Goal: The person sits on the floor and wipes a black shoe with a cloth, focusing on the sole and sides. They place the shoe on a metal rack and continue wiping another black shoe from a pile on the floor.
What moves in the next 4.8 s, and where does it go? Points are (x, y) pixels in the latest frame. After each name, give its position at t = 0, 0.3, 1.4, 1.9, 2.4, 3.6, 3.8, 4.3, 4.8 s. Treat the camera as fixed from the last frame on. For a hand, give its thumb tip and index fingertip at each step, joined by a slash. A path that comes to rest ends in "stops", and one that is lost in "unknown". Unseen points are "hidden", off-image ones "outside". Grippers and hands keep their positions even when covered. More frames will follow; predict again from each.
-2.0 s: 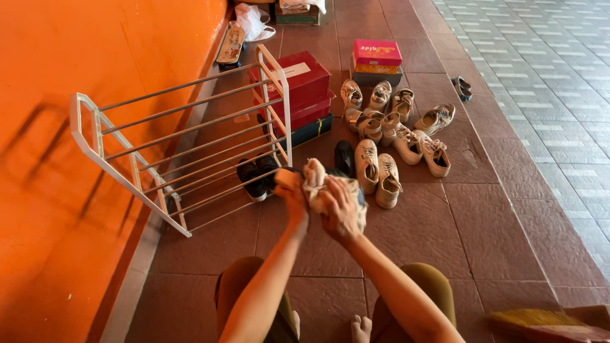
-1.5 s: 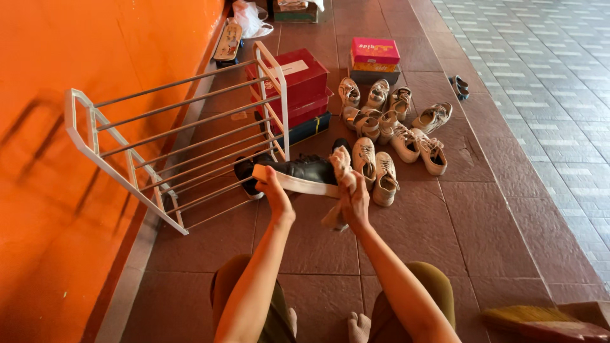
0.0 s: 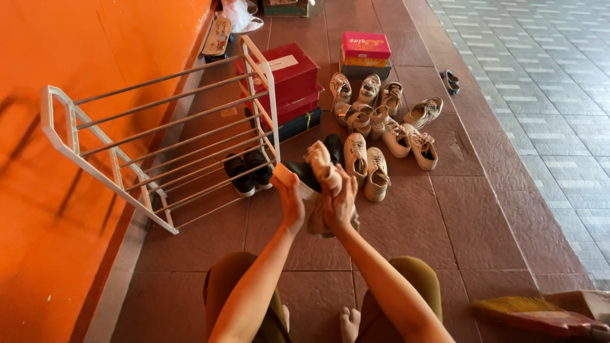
black sneaker with white sole: (303, 181) (306, 180) (304, 170) (297, 163) (317, 175) (325, 209) (326, 206) (324, 206) (331, 202)
beige cloth: (326, 183) (335, 192) (358, 179) (317, 198) (331, 202) (353, 189) (355, 190) (352, 189) (359, 192)
left hand: (291, 178)/(281, 170) (283, 177)/(273, 167) (267, 164)/(280, 169) (309, 178)/(284, 163) (316, 192)/(302, 163) (311, 208)/(325, 191) (314, 204)/(319, 197) (311, 206)/(311, 204) (311, 202)/(311, 197)
right hand: (327, 183)/(337, 170) (343, 175)/(352, 170) (347, 176)/(359, 163) (324, 198)/(332, 183) (339, 189)/(340, 176) (347, 174)/(351, 164) (346, 174)/(350, 164) (351, 176)/(352, 165) (370, 160)/(371, 158)

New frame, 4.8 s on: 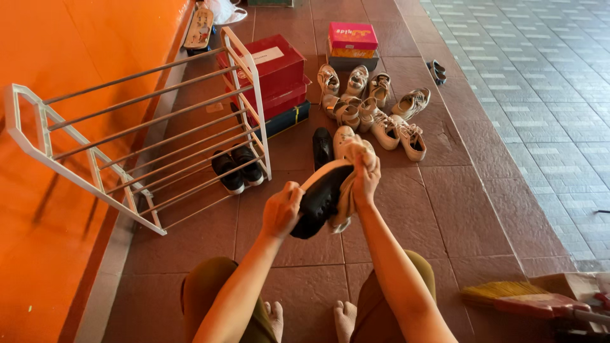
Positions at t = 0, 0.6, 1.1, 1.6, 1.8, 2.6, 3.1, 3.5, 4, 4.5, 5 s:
black sneaker with white sole: (321, 197) (281, 161) (289, 161) (302, 161) (310, 166) (276, 181) (223, 229) (190, 204) (180, 184) (175, 191) (175, 191)
black sneaker with white sole: (322, 146) (322, 146) (322, 146) (322, 146) (322, 146) (322, 146) (322, 146) (322, 146) (322, 146) (322, 146) (311, 155)
beige cloth: (349, 186) (320, 196) (353, 205) (327, 218) (324, 226) (336, 242) (309, 235) (289, 225) (281, 222) (309, 204) (315, 195)
left hand: (301, 198)/(301, 193) (284, 179)/(257, 156) (294, 187)/(269, 157) (303, 189)/(283, 157) (308, 186)/(289, 158) (266, 188)/(256, 168) (215, 236)/(206, 229) (189, 209)/(177, 209) (177, 192)/(166, 192) (189, 199)/(171, 205) (273, 186)/(275, 183)
right hand: (360, 154)/(360, 151) (319, 191)/(320, 176) (305, 190)/(311, 184) (320, 180)/(323, 177) (321, 180)/(326, 176) (287, 203)/(315, 199) (263, 223)/(279, 217) (258, 215)/(266, 210) (254, 204)/(260, 202) (303, 171)/(313, 162) (302, 179)/(308, 172)

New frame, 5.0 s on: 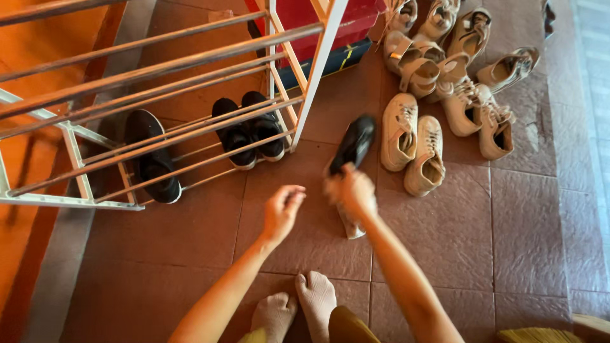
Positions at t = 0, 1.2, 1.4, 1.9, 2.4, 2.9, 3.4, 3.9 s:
black sneaker with white sole: (353, 147) (318, 182) (316, 186) (311, 177) (331, 193) (334, 189) (316, 182) (326, 200)
beige cloth: (347, 208) (351, 218) (346, 202) (374, 191) (470, 249) (379, 247) (368, 231) (369, 251)
left hand: (296, 195)/(299, 191) (296, 191)/(308, 188) (301, 191)/(310, 190) (283, 187)/(291, 182) (325, 256)/(325, 227) (332, 227)/(347, 224) (340, 225)/(335, 210) (339, 240)/(340, 224)
right hand: (335, 181)/(345, 172) (369, 183)/(365, 179) (345, 172)/(346, 163) (395, 151)/(406, 132) (499, 230)/(522, 211) (363, 276)/(372, 263) (355, 231)/(349, 223) (348, 252)/(343, 242)

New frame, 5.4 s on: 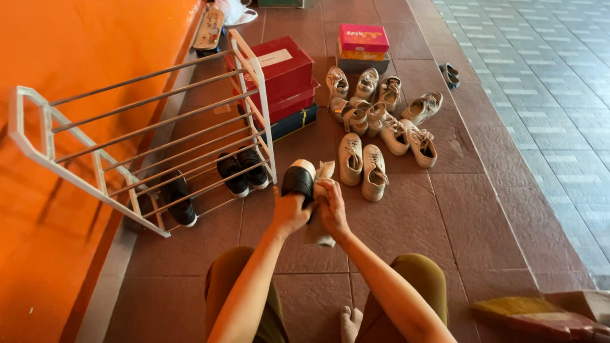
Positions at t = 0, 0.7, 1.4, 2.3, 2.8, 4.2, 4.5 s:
black sneaker with white sole: (297, 185) (311, 194) (298, 174) (292, 180) (305, 184) (297, 171) (288, 171)
beige cloth: (322, 205) (331, 195) (318, 178) (332, 179) (349, 178) (356, 166) (314, 171)
left hand: (316, 204)/(310, 200) (319, 219)/(317, 215) (309, 195)/(308, 188) (285, 180)/(292, 180) (309, 197)/(310, 199) (289, 179)/(300, 174) (277, 176)/(290, 171)
right hand: (322, 198)/(319, 183) (326, 177)/(327, 163) (315, 181)/(316, 167) (335, 168)/(341, 157) (365, 150)/(363, 148) (338, 166)/(347, 155) (317, 183)/(314, 165)

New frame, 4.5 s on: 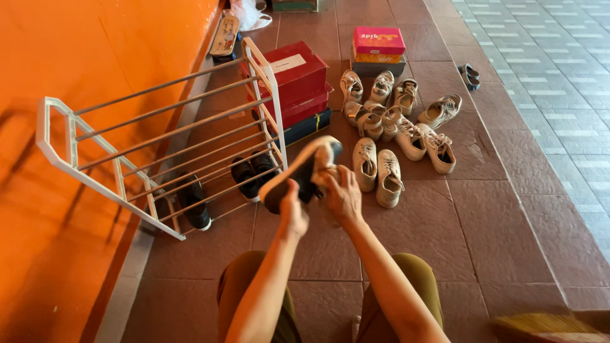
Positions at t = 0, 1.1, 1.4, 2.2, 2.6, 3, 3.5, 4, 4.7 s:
black sneaker with white sole: (299, 175) (312, 164) (305, 166) (315, 155) (317, 154) (317, 158) (317, 168) (320, 166) (315, 173)
beige cloth: (325, 176) (328, 193) (345, 210) (338, 187) (334, 185) (342, 197) (333, 199) (324, 178) (335, 174)
left hand: (288, 181)/(301, 176) (291, 187)/(296, 176) (291, 187)/(302, 176) (289, 180)/(306, 173) (311, 187)/(312, 180) (305, 190)/(307, 185) (298, 187)/(305, 185) (302, 184)/(306, 183) (294, 189)/(305, 187)
right hand: (328, 188)/(326, 170) (337, 182)/(340, 168) (323, 191)/(326, 187) (323, 191)/(328, 185) (321, 190)/(328, 187) (319, 197)/(325, 194) (318, 204)/(325, 201) (319, 192)/(315, 180) (323, 188)/(316, 179)

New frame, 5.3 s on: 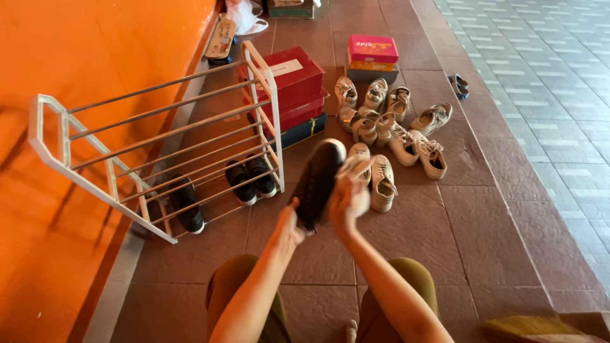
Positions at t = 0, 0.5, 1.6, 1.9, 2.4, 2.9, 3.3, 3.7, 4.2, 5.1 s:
black sneaker with white sole: (317, 183) (319, 196) (308, 191) (310, 194) (322, 190) (332, 181) (329, 179) (331, 183) (320, 180) (328, 194)
beige cloth: (353, 186) (369, 177) (351, 189) (353, 193) (351, 199) (355, 189) (350, 189) (354, 193) (334, 198) (360, 207)
left hand: (298, 198)/(310, 197) (303, 198)/(303, 207) (313, 197)/(307, 198) (319, 201)/(313, 203) (297, 195)/(304, 195) (321, 199)/(324, 205) (315, 195)/(310, 202) (325, 208)/(324, 192) (316, 218)/(324, 191) (323, 225)/(334, 204)
right hand: (340, 185)/(346, 173) (357, 178)/(362, 165) (342, 180)/(349, 173) (337, 185)/(343, 179) (362, 172)/(377, 167) (353, 165)/(375, 157) (348, 164)/(369, 152) (351, 166)/(368, 155) (330, 187)/(338, 169) (340, 181)/(347, 163)

